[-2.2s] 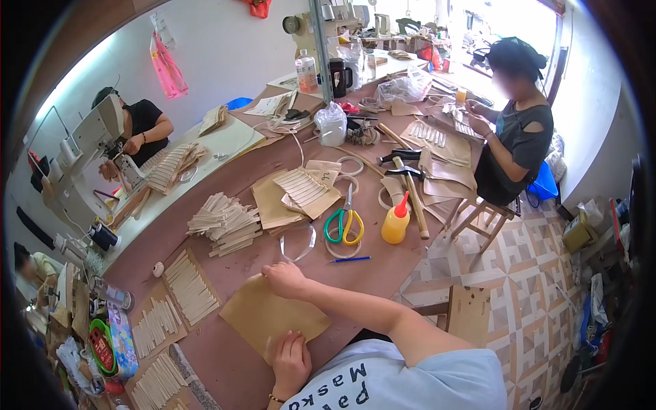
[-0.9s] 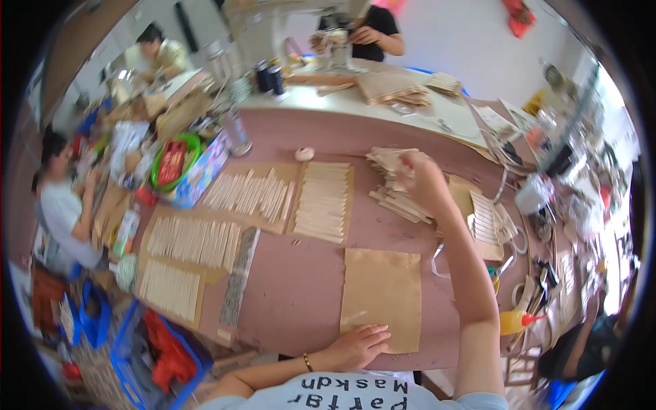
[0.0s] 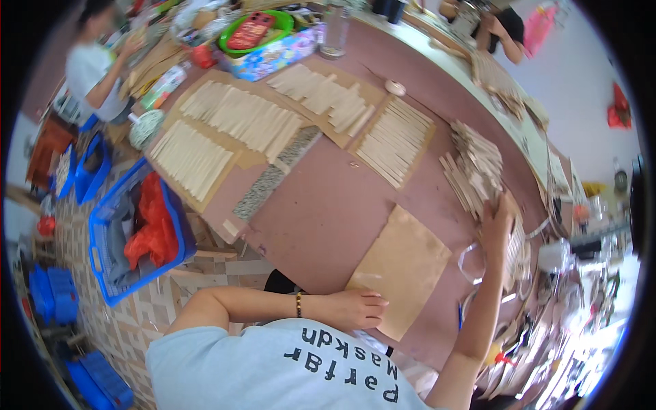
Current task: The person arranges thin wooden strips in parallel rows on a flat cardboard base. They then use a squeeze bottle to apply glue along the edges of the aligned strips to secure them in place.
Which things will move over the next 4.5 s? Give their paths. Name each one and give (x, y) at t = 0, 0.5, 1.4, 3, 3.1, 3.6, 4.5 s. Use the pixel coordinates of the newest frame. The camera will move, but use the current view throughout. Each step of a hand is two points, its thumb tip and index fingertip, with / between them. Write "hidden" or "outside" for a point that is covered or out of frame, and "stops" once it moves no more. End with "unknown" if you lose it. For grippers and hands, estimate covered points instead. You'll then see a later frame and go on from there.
brown cardboard sheet: (400, 271) (400, 271) (388, 279) (400, 271) stops
bunch of thin wooden strips: (509, 223) (386, 285) (387, 292) (387, 280) stops
left hand: (365, 326)/(375, 322) (354, 340)/(362, 331) (390, 224)/(404, 215) (374, 262)/(385, 257) (380, 261)/(389, 255) (394, 247)/(401, 243) (382, 257)/(389, 252)
right hand: (487, 204)/(493, 197) (401, 302)/(420, 271) (430, 258)/(437, 246) (412, 291)/(419, 284) (413, 285)/(420, 279) (417, 270)/(422, 263) (410, 282)/(413, 273)

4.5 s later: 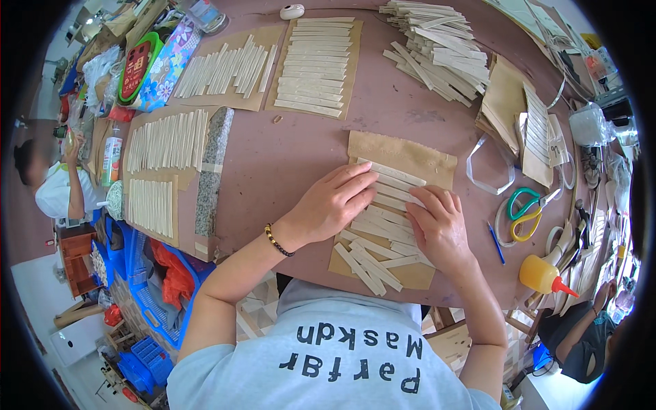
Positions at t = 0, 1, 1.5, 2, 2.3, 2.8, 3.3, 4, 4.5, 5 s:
left hand: (364, 202)/(370, 192) (369, 175)/(376, 163) (371, 179)/(378, 159) (366, 175)/(376, 167) (369, 176)/(376, 167) (373, 186)/(377, 171) (359, 249)/(363, 227) (373, 194)/(374, 172) (372, 191)/(374, 172) (367, 228)/(374, 212)
right hand: (414, 217)/(411, 205) (425, 190)/(419, 172) (429, 183)/(439, 157) (434, 167)/(436, 159) (432, 163)/(437, 149) (430, 175)/(438, 152) (405, 262)/(405, 244) (427, 203)/(418, 178) (431, 196)/(423, 176) (413, 238)/(415, 222)

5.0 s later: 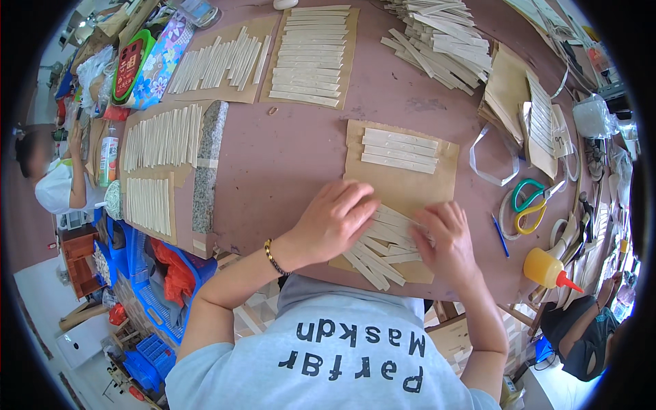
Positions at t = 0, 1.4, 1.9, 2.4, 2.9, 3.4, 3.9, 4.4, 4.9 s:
bunch of thin wooden strips: (393, 210) (392, 201) (393, 202) (394, 202) (396, 193) (396, 192) (394, 193) (393, 197) (393, 199)
left hand: (367, 221)/(375, 204) (353, 208)/(363, 201) (362, 212)/(373, 202) (363, 207)/(370, 194) (361, 199)/(369, 185) (359, 197)/(373, 170) (355, 198)/(368, 164) (358, 247)/(360, 239) (358, 244)/(358, 242)
right hand: (416, 231)/(418, 214) (418, 195)/(416, 188) (413, 211)/(413, 204) (422, 216)/(422, 203) (429, 214)/(424, 192) (439, 196)/(448, 168) (438, 194)/(454, 164) (415, 257)/(417, 244) (423, 238)/(422, 232)

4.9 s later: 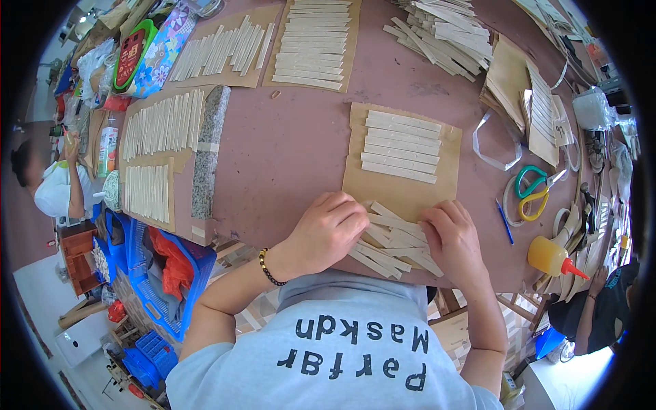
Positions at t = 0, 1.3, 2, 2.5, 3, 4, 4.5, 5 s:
left hand: (362, 229)/(362, 227) (373, 217)/(374, 209) (359, 210)/(367, 196) (356, 209)/(368, 195) (356, 210)/(365, 196) (355, 206)/(365, 193) (356, 237)/(361, 225) (348, 114)/(352, 104)
right hand: (427, 223)/(427, 217) (421, 230)/(423, 222) (426, 224)/(420, 205) (432, 212)/(424, 196) (428, 225)/(422, 205) (431, 218)/(427, 200) (431, 255)/(433, 237) (455, 140)/(457, 131)

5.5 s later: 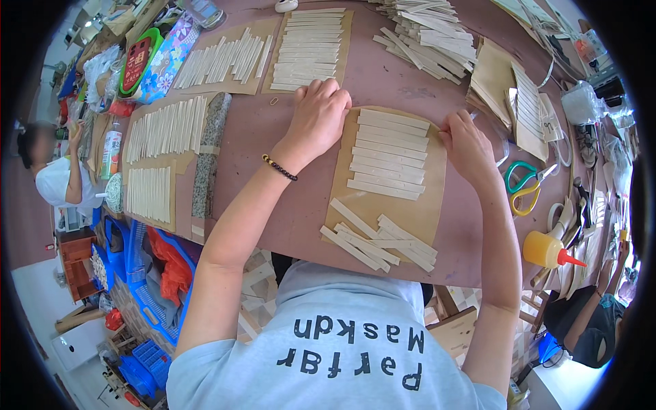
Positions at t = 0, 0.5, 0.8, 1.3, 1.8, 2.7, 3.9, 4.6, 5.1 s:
brown cardboard sheet: (390, 178) (396, 160) stops
bunch of thin wooden strips: (387, 180) (395, 165) (395, 165) (395, 167) (394, 170) (394, 170) (394, 170) stops
left hand: (341, 109)/(343, 107) (358, 115)/(360, 107) (365, 236)/(371, 223) (366, 261)/(368, 253) (363, 199)/(367, 191) (364, 196)/(369, 190) (363, 210)/(371, 199) (361, 202)/(368, 190) (362, 197)/(369, 185)
right hand: (443, 133)/(447, 128) (449, 122)/(452, 111) (432, 226)/(433, 204) (415, 217)/(414, 207) (413, 228)/(411, 222) (419, 214)/(420, 207) (427, 220)/(423, 205) (429, 212)/(426, 195) (428, 205)/(427, 191)

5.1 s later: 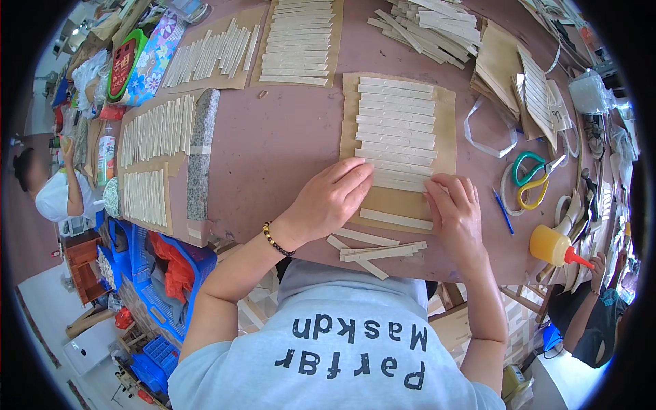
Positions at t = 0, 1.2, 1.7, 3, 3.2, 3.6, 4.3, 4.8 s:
left hand: (360, 192)/(368, 179) (359, 220)/(364, 209) (363, 203)/(360, 199) (376, 207)/(376, 202) (365, 222)/(366, 215) (361, 222)/(362, 217) (359, 228)/(361, 219) (358, 261)/(358, 255)
right hand: (431, 198)/(430, 184) (422, 227)/(426, 213) (421, 210)/(422, 204) (424, 239)/(425, 232) (417, 238)/(414, 228) (421, 234)/(417, 222) (416, 240)/(415, 230) (411, 259)/(414, 256)

